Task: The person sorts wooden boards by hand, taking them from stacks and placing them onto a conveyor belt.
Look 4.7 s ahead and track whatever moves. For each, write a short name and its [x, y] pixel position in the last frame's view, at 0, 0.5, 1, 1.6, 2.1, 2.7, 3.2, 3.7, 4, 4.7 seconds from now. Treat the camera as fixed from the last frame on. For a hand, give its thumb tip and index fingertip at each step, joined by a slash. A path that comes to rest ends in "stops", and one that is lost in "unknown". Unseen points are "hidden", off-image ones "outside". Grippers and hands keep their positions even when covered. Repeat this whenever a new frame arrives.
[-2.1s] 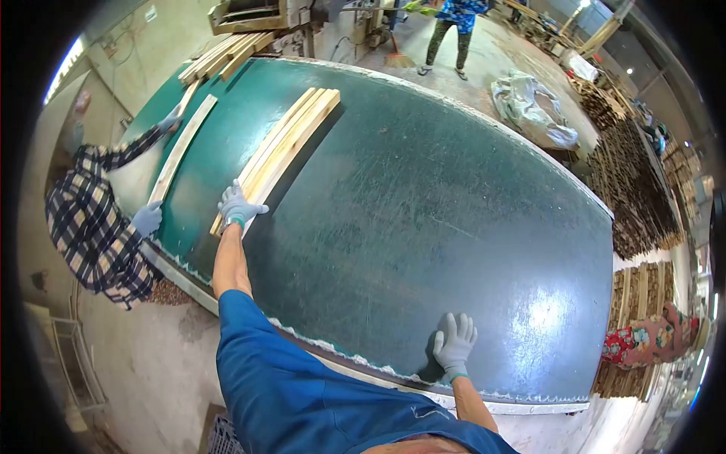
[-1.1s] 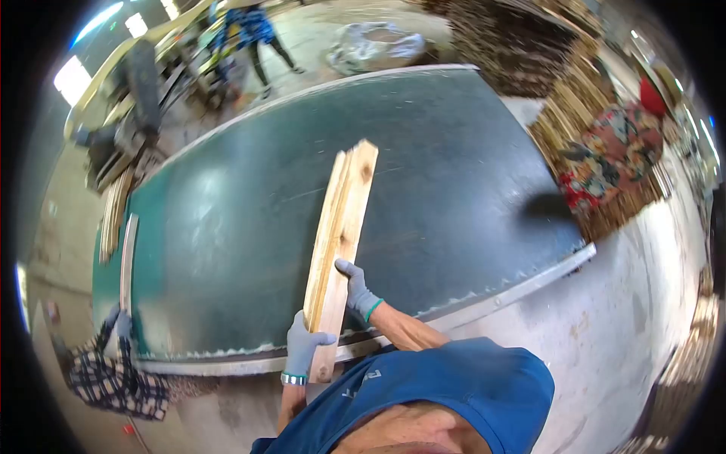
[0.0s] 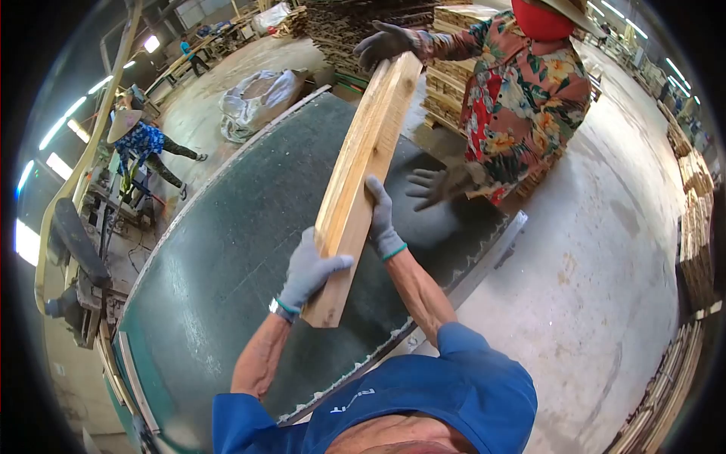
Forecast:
bundle of pale wooden boards: hidden hidden [125, 387] [125, 387] [131, 440] [146, 428] [147, 318] [210, 246] [281, 233] hidden
left hand: [347, 259]/[320, 233] [381, 158]/[367, 164] [257, 266]/[253, 263] [206, 445]/[192, 445] [173, 444]/[155, 441] [178, 436]/[175, 424] [171, 420]/[143, 378] [220, 345]/[185, 296] [249, 268]/[240, 206] [135, 85]/[156, 90]
right hand: [369, 180]/[349, 175] [419, 142]/[396, 130] [309, 285]/[316, 259] [276, 382]/[267, 365] [272, 385]/[269, 368] [177, 424]/[185, 407] [146, 423]/[133, 382] [191, 324]/[197, 279] [281, 212]/[262, 198] [352, 169]/[343, 165]

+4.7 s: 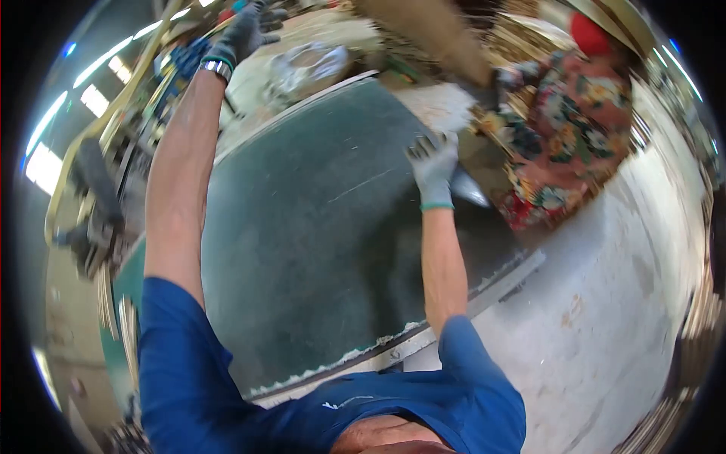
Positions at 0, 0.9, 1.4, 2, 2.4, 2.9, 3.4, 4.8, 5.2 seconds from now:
bundle of pale wooden boards: hidden [120, 377] [128, 361] [128, 356] [143, 368] [193, 439] [194, 436] hidden hidden
left hand: outside/[276, 14] [165, 400]/[153, 398] [147, 378]/[135, 381] [148, 381]/[136, 379] [169, 388]/[155, 387] outside/[210, 439] outside/[251, 426] [187, 390]/[187, 381] [177, 438]/[165, 435]
right hand: [450, 136]/[435, 132] [213, 400]/[199, 384] [198, 412]/[190, 401] [197, 411]/[190, 400] [194, 407]/[185, 392] [205, 444]/[203, 417] outside/[237, 449] [304, 397]/[314, 379] [223, 447]/[215, 438]

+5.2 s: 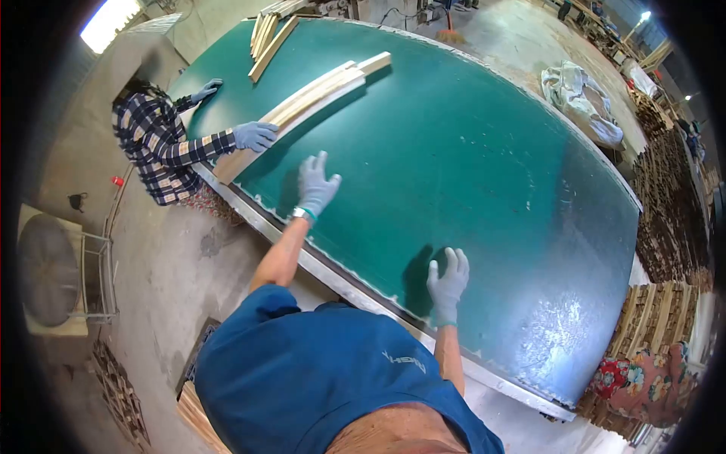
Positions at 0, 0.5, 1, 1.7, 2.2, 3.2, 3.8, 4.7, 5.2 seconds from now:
bundle of pale wooden boards: [297, 110] [310, 93] [331, 108] [324, 87] [329, 96] [592, 271] [604, 283] hidden hidden
bundle of pale wooden boards: hidden hidden hidden [243, 88] [243, 88] [243, 88] [243, 88] [243, 88] [291, 97]
left hand: [341, 179]/[326, 154] [306, 120]/[294, 97] [318, 100]/[314, 101] [318, 115]/[313, 87] [295, 152]/[328, 106] [517, 268]/[566, 215] [606, 296]/[626, 269] [311, 141]/[312, 131] [249, 121]/[239, 95]
right hand: [434, 266]/[449, 252] [363, 217]/[375, 200] [365, 216]/[380, 206] [345, 186]/[360, 176] [310, 103]/[382, 98] [558, 265]/[578, 242] [620, 310]/[625, 292] [343, 200]/[362, 186] [344, 195]/[359, 184]

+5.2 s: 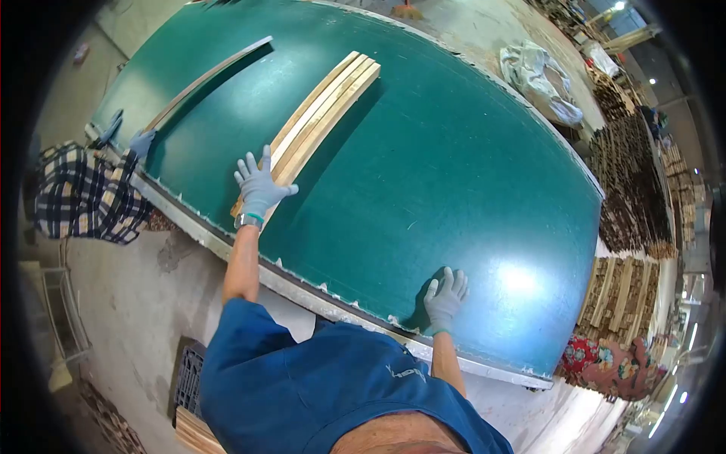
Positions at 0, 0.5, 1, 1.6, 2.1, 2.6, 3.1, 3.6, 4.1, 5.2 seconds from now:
bundle of pale wooden boards: [313, 128] [339, 175] [538, 185] [587, 248] [578, 299] [633, 291] hidden hidden hidden hidden
left hand: [289, 187]/[266, 147] [334, 248]/[324, 208] [475, 330]/[495, 279] [536, 327]/[558, 291] [585, 338]/[597, 302] [624, 250]/[622, 208] [336, 282]/[318, 258] [262, 234]/[252, 210] [229, 226]/[223, 205] [208, 209]/[200, 190]
right hand: [434, 282]/[447, 269] [378, 213]/[379, 201] [564, 330]/[588, 278] [587, 336]/[602, 309] [603, 325]/[604, 312] [630, 318]/[629, 298] [540, 294]/[557, 291] [479, 364]/[476, 373] [466, 360]/[472, 379] [452, 310]/[458, 324]

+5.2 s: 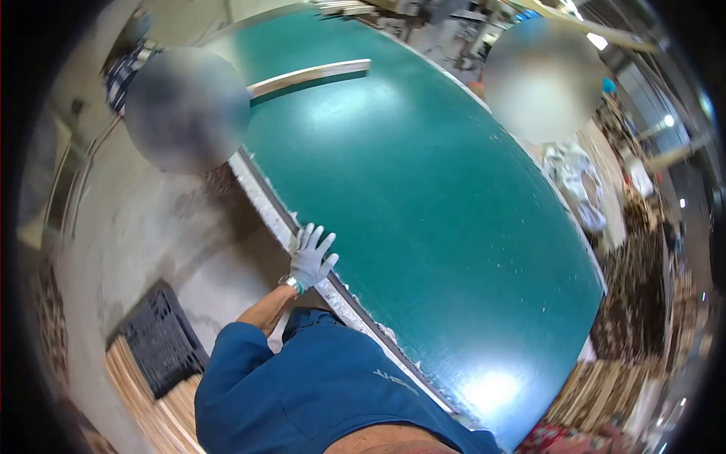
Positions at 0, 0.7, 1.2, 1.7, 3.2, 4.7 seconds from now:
left hand: [335, 257]/[332, 235] [321, 242]/[318, 224] [320, 240]/[317, 223] [321, 246]/[318, 229] [297, 217]/[295, 203] [277, 179]/[277, 169]
right hand: [488, 403]/[487, 415] [457, 422]/[447, 426] [454, 415]/[447, 423] [454, 421]/[446, 425] [426, 397]/[427, 403] [406, 382]/[399, 387]

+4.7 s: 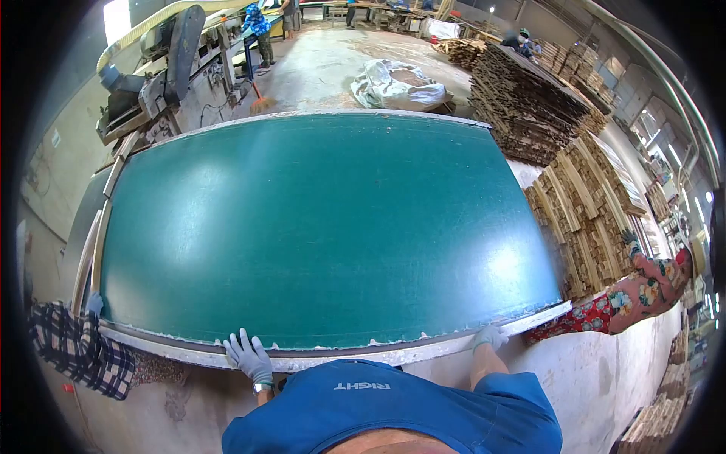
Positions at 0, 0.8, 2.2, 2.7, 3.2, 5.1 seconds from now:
bundle of pale wooden boards: [92, 259] [92, 259] [102, 217] [119, 209] [143, 264] [570, 228]
left hand: [254, 340]/[241, 332] [232, 336]/[221, 327] [137, 250]/[119, 236] [143, 256]/[130, 245] [223, 341]/[211, 314] [572, 181]/[571, 179]
right hand: [501, 329]/[500, 337] [470, 344]/[477, 340] [382, 324]/[405, 307] [301, 280]/[310, 260] [225, 290]/[228, 284] [603, 251]/[593, 235]

